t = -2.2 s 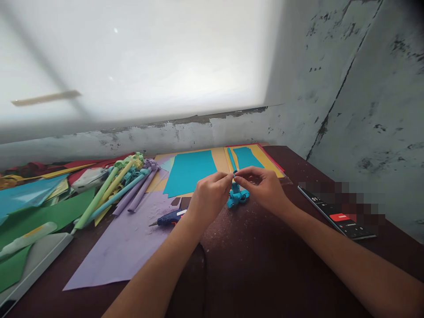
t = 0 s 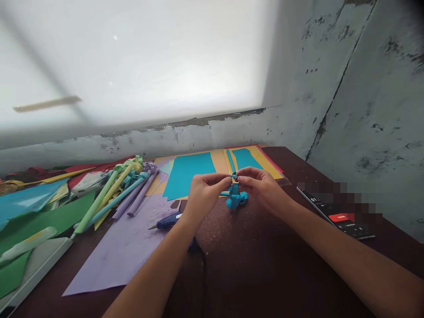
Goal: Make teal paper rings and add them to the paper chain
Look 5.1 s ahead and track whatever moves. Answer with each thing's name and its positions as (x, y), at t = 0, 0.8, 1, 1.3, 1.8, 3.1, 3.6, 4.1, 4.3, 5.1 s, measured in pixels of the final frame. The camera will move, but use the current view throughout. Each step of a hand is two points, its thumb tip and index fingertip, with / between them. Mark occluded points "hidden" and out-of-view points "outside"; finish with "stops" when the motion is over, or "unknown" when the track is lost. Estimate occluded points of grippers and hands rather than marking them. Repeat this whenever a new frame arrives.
left hand: (235, 178)/(236, 179) (238, 180)/(236, 177) (235, 180)/(236, 176) (233, 179)/(236, 178) (234, 180)/(236, 175) (229, 178)/(233, 176) (226, 180)/(231, 179) (226, 180)/(232, 180) (225, 182)/(231, 180) (237, 179)/(234, 173)

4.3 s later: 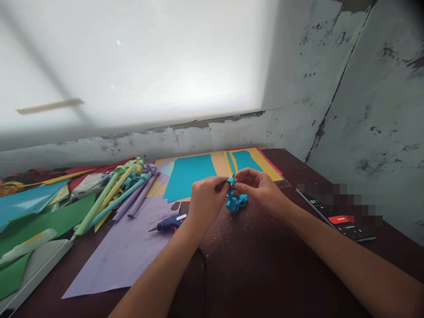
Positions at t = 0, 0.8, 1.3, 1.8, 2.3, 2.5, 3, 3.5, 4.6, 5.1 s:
teal paper chain: (235, 198) (236, 197) (238, 195) (246, 195) (247, 196) (247, 197) (234, 197) (232, 200) (255, 189) (256, 190)
left hand: (225, 184)/(231, 182) (237, 181)/(234, 175) (232, 177)/(229, 170) (236, 182)/(233, 171) (242, 189)/(241, 178) (243, 192)/(242, 178) (230, 190)/(231, 176) (222, 186)/(227, 174) (234, 198)/(236, 197) (237, 201)/(239, 196)
right hand: (235, 186)/(235, 179) (240, 176)/(239, 175) (237, 182)/(233, 177) (239, 177)/(236, 182) (238, 176)/(238, 189) (238, 176)/(237, 188) (244, 183)/(243, 187) (248, 204)/(240, 204) (275, 170)/(275, 167) (274, 174)/(273, 171)

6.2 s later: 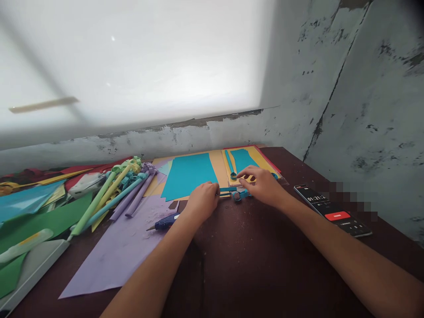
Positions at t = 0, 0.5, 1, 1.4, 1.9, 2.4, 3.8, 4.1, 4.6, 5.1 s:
teal paper strip: (225, 193) (227, 177) (231, 187) (239, 199) (240, 196) (241, 194) (229, 186) stops
left hand: (217, 194)/(218, 196) (223, 179)/(223, 184) (224, 187)/(228, 182) (224, 187)/(227, 188) (228, 183)/(230, 194) (227, 187)/(230, 187) (225, 186)/(230, 184) (229, 182)/(233, 200) (227, 185)/(231, 184) (225, 181)/(226, 174)
right hand: (241, 179)/(236, 180) (241, 176)/(238, 178) (234, 187)/(239, 197) (228, 191)/(231, 199) (228, 186)/(233, 199) (227, 183)/(236, 200) (226, 184)/(235, 197) stops

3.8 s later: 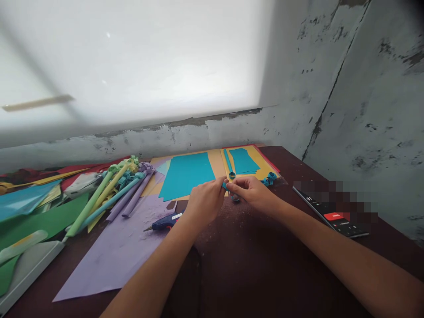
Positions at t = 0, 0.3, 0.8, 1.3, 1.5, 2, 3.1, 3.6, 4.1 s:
left hand: (224, 186)/(228, 184) (227, 181)/(231, 200) (225, 185)/(229, 183) (224, 181)/(225, 173) (224, 180)/(220, 165) (227, 181)/(237, 191) (225, 184)/(224, 171) (225, 185)/(226, 175) (227, 180)/(235, 193)

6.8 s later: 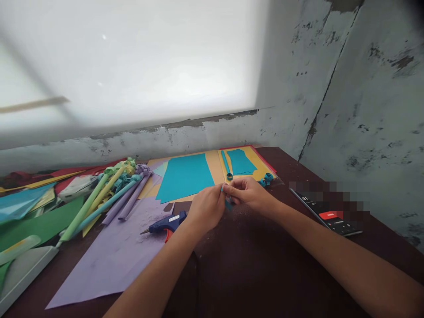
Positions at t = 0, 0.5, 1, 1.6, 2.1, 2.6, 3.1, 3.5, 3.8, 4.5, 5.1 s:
teal paper strip: (226, 198) (226, 199) (227, 198) (224, 189) (229, 186) (231, 199) (230, 201) (231, 202) (233, 205) (234, 205) (236, 207)
left hand: (223, 189)/(226, 200) (224, 190)/(226, 194) (224, 189)/(227, 197) (224, 180)/(232, 183) (223, 174)/(224, 174) (230, 183)/(228, 182) (230, 183)/(232, 184) (231, 184)/(232, 185) (231, 185)/(231, 185) (232, 187)/(232, 185) (233, 188)/(233, 188)
right hand: (223, 187)/(232, 201) (220, 187)/(233, 202) (221, 187)/(227, 200) (225, 182)/(222, 189) (227, 185)/(230, 192) (228, 185)/(229, 181) (230, 184)/(230, 183) (230, 184)/(232, 183) (229, 186)/(231, 184) (232, 187)/(231, 185) (234, 188)/(233, 187)

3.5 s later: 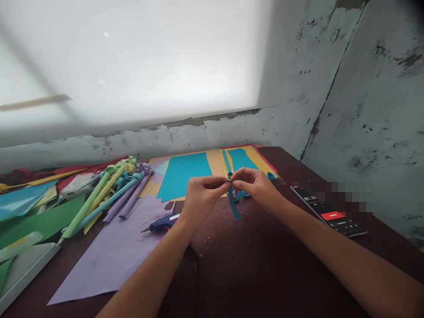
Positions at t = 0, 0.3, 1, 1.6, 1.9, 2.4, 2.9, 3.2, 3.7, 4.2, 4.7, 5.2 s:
teal paper strip: (233, 201) (234, 204) (236, 204) (238, 206) (238, 205) (241, 205) (237, 202) (238, 201) (237, 200) (236, 198) stops

